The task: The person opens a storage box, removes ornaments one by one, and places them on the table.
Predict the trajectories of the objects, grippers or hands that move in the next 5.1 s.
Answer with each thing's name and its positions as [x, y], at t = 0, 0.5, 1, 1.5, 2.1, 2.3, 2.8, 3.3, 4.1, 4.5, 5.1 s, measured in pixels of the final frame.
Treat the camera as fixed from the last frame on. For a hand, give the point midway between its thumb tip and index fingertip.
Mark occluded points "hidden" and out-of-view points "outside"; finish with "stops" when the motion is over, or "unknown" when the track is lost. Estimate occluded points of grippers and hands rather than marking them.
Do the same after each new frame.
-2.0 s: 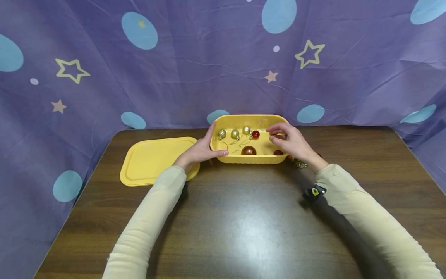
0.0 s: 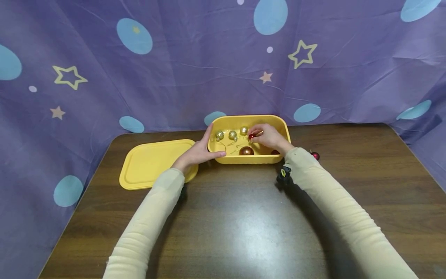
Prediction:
small shiny red ornament: [252, 137] [250, 132] [256, 129] [273, 128] [300, 143] [309, 146] [321, 151] [324, 153] stops
right hand: [245, 138] [244, 133] [249, 128] [265, 128] [292, 143] [301, 145] [314, 151] [317, 152] [317, 153] [315, 148] [300, 141]

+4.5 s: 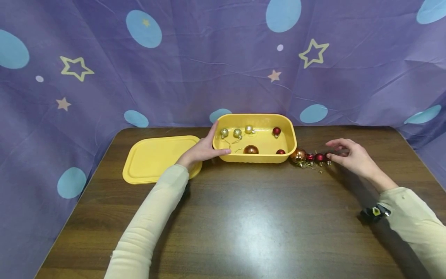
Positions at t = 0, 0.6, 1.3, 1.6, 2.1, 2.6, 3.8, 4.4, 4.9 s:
small red ornament: [277, 131] [277, 131] [277, 131] [277, 131] [277, 131] [265, 134] [255, 144] [255, 139] [264, 133]
right hand: [322, 149] [306, 142] [279, 136] [270, 132] [263, 127] [259, 133] [249, 144] [249, 139] [256, 134]

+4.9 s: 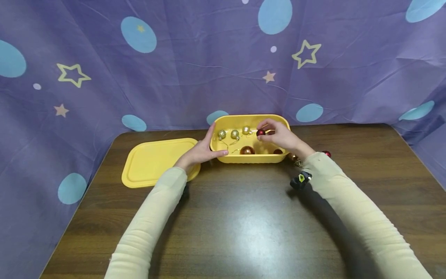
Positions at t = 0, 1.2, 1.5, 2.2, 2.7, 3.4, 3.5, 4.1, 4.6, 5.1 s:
small red ornament: [261, 133] [306, 140] [313, 143] [330, 149] [337, 153] [334, 155] stops
right hand: [253, 134] [299, 139] [305, 143] [324, 148] [332, 151] [329, 154] [329, 154] [329, 144] [315, 137] [296, 139]

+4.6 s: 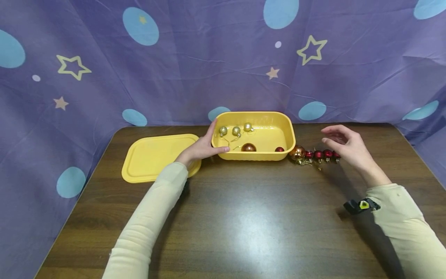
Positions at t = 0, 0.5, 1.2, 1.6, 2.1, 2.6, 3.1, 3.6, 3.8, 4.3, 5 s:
large copper ornament: [248, 148] [248, 148] [248, 148] [248, 148] [248, 148] [245, 146] [250, 137] [258, 131] [267, 131] [283, 130] [305, 136]
right hand: [318, 135] [298, 137] [264, 143] [249, 143] [242, 142] [239, 146] [244, 135] [254, 128] [260, 130] [276, 129] [296, 135]

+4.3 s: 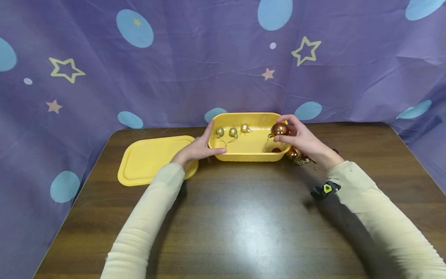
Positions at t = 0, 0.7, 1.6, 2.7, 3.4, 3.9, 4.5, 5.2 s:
large copper ornament: [279, 130] [301, 136] [329, 145] [349, 153] stops
right hand: [272, 130] [292, 135] [323, 145] [344, 154] [341, 152] [343, 155] [341, 153] [338, 155]

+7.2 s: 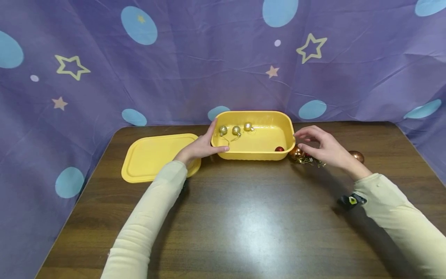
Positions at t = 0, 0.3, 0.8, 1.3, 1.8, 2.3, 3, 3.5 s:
small red ornament: [279, 149] [279, 149] [272, 148] [265, 148] [258, 148] [263, 139] [285, 139] [307, 140]
right hand: [292, 141] [280, 141] [262, 144] [257, 151] [253, 148] [258, 141] [281, 139] [303, 139]

